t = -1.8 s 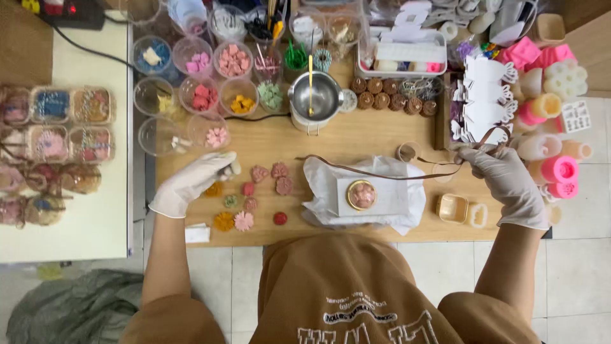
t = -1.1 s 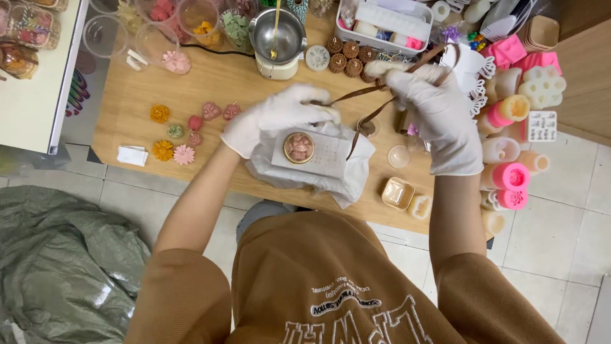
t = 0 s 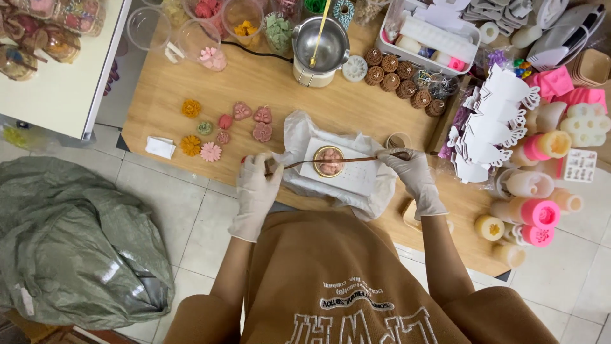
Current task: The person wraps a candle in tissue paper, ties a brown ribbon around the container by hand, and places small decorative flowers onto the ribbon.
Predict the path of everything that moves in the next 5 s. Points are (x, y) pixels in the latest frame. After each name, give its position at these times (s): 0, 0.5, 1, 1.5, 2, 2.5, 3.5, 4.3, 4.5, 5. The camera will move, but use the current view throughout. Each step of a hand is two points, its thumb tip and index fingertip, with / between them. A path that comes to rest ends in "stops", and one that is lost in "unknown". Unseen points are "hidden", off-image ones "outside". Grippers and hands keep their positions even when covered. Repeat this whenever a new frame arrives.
round gold-rimmed container with pink candle: (328, 161) (328, 161) (326, 171) (343, 164) (432, 8) outside outside outside outside outside
brown ribbon: (339, 161) (334, 162) (334, 161) (348, 153) (428, 18) (452, 0) outside outside outside (422, 11)
left hand: (281, 165)/(272, 155) (351, 188)/(331, 159) (347, 174)/(326, 159) (344, 168)/(340, 141) (411, 37)/outside outside outside outside outside outside
right hand: (382, 157)/(382, 153) (378, 158)/(376, 153) (388, 165)/(393, 152) (409, 157)/(410, 136) (399, 90)/outside (424, 21)/outside (364, 52)/(357, 49) (355, 94)/(355, 76) (408, 55)/(424, 22) (423, 14)/(411, 11)

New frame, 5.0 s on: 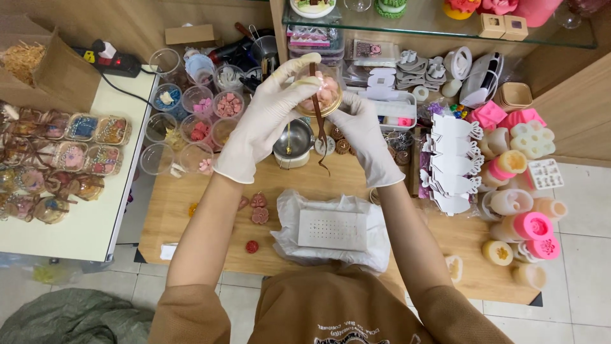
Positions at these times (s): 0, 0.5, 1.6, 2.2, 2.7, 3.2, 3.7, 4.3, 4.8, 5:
round gold-rimmed container with pink candle: (318, 91) (317, 96) (324, 103) (330, 117) (344, 128) (330, 127) (323, 154) (326, 212) (330, 229) (330, 226)
brown ribbon: (316, 101) (318, 111) (324, 117) (332, 131) (343, 139) (328, 139) (322, 161) (330, 212) (336, 226) (337, 224)
left hand: (314, 85)/(316, 63) (317, 90)/(316, 69) (322, 95)/(326, 75) (332, 112)/(333, 91) (344, 124)/(351, 101) (324, 121)/(329, 103) (323, 156)/(327, 135) (332, 222)/(330, 197) (338, 241)/(335, 214) (338, 242)/(322, 202)
right hand: (322, 102)/(317, 102) (323, 125)/(325, 115) (345, 135)/(341, 132) (339, 123)/(337, 126) (351, 134)/(340, 119) (344, 163)/(328, 155) (347, 172)/(343, 171) (346, 205)/(350, 215) (336, 232)/(337, 238) (339, 230)/(339, 231)

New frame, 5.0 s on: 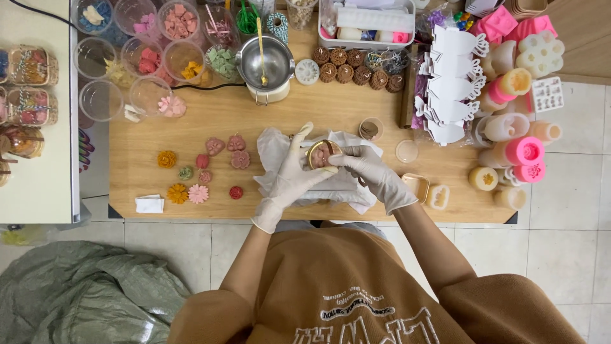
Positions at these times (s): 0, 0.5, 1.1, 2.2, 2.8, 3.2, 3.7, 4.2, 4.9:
round gold-rimmed container with pink candle: (324, 158) (325, 155) (320, 166) stops
brown ribbon: (330, 153) (334, 156) (318, 164) (322, 169) (322, 169) (319, 164) (320, 167) (342, 162) (343, 159)
left hand: (333, 174)/(312, 127) (309, 168)/(309, 158) (294, 173)/(289, 169) (327, 191)/(320, 154) (317, 163)/(302, 140) (289, 158)/(279, 142) (282, 141)/(284, 118) (344, 175)/(347, 159) (341, 149)/(344, 141)
right hand: (334, 161)/(332, 159) (336, 156)/(342, 157) (320, 176)/(326, 174) (350, 169)/(349, 164) (347, 163)/(348, 157) (357, 166)/(355, 157) (375, 168)/(368, 155) (359, 167)/(362, 157) (364, 164)/(362, 162)

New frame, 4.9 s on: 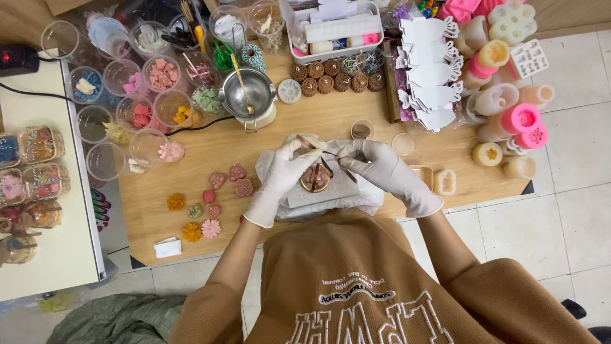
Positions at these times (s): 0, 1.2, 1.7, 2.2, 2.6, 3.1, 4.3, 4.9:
brown ribbon: (323, 162) (314, 169) (311, 162) (311, 177) stops
left hand: (319, 154)/(320, 146) (312, 163)/(313, 158) (300, 169)/(295, 166) (319, 193)/(306, 178) (291, 197)/(288, 196) (281, 189)/(282, 192) (312, 194)/(304, 173) (312, 193)/(295, 175)
right hand: (343, 163)/(341, 163) (332, 151)/(323, 140) (334, 152)/(331, 150) (333, 169)/(329, 169) (341, 157)/(339, 155) (346, 149)/(349, 148) (323, 185)/(327, 171) (323, 184)/(327, 172)

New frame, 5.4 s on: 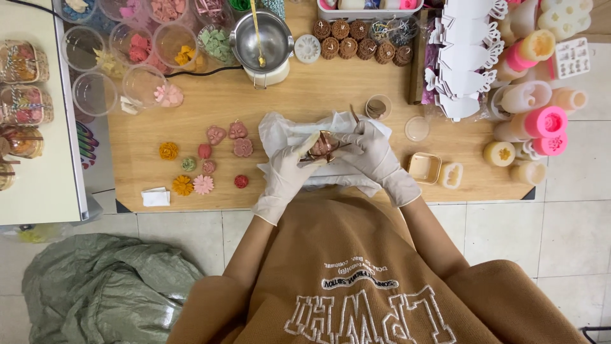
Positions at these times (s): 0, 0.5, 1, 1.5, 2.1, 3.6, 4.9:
round gold-rimmed container with pink candle: (322, 145) (321, 147) (322, 148) (322, 147) (321, 149) (309, 141) (317, 142)
brown ribbon: (324, 146) (324, 148) (325, 147) (324, 147) (323, 147) (312, 140) (320, 141)
left hand: (326, 163)/(318, 131) (322, 157)/(319, 135) (319, 151)/(319, 136) (316, 154)/(312, 141) (318, 185)/(326, 164) (315, 155)/(298, 144) (326, 158)/(310, 148)
right hand: (338, 156)/(334, 138) (337, 152)/(331, 138) (337, 149)/(336, 139) (340, 148)/(339, 142) (345, 127)/(339, 109) (327, 136)/(329, 136) (336, 144)/(334, 119)

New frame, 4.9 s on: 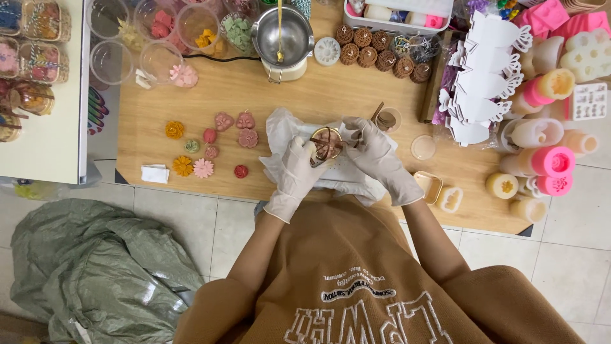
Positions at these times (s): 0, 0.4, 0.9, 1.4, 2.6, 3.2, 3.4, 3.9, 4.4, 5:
round gold-rimmed container with pink candle: (326, 143) (330, 140) (329, 144) (330, 145) (329, 147) (330, 147) (330, 147) (329, 148) (330, 149) (329, 157)
brown ribbon: (328, 143) (332, 141) (331, 145) (331, 149) (330, 152) (331, 152) (331, 152) (330, 152) (331, 153) (331, 158)
left hand: (332, 161)/(317, 149) (333, 163)/(315, 151) (328, 168)/(314, 160) (332, 163)/(311, 164) (330, 166)/(322, 140) (332, 166)/(321, 149) (331, 167)/(321, 137) (331, 165)/(321, 142) (330, 166)/(320, 136) (333, 179)/(316, 149)
right hand: (345, 148)/(345, 123) (351, 141)/(336, 123) (349, 150)/(337, 122) (347, 150)/(337, 129) (343, 129)/(336, 132) (347, 133)/(339, 133) (348, 132)/(342, 134) (346, 131)/(340, 132) (346, 134)/(341, 134) (361, 144)/(353, 141)

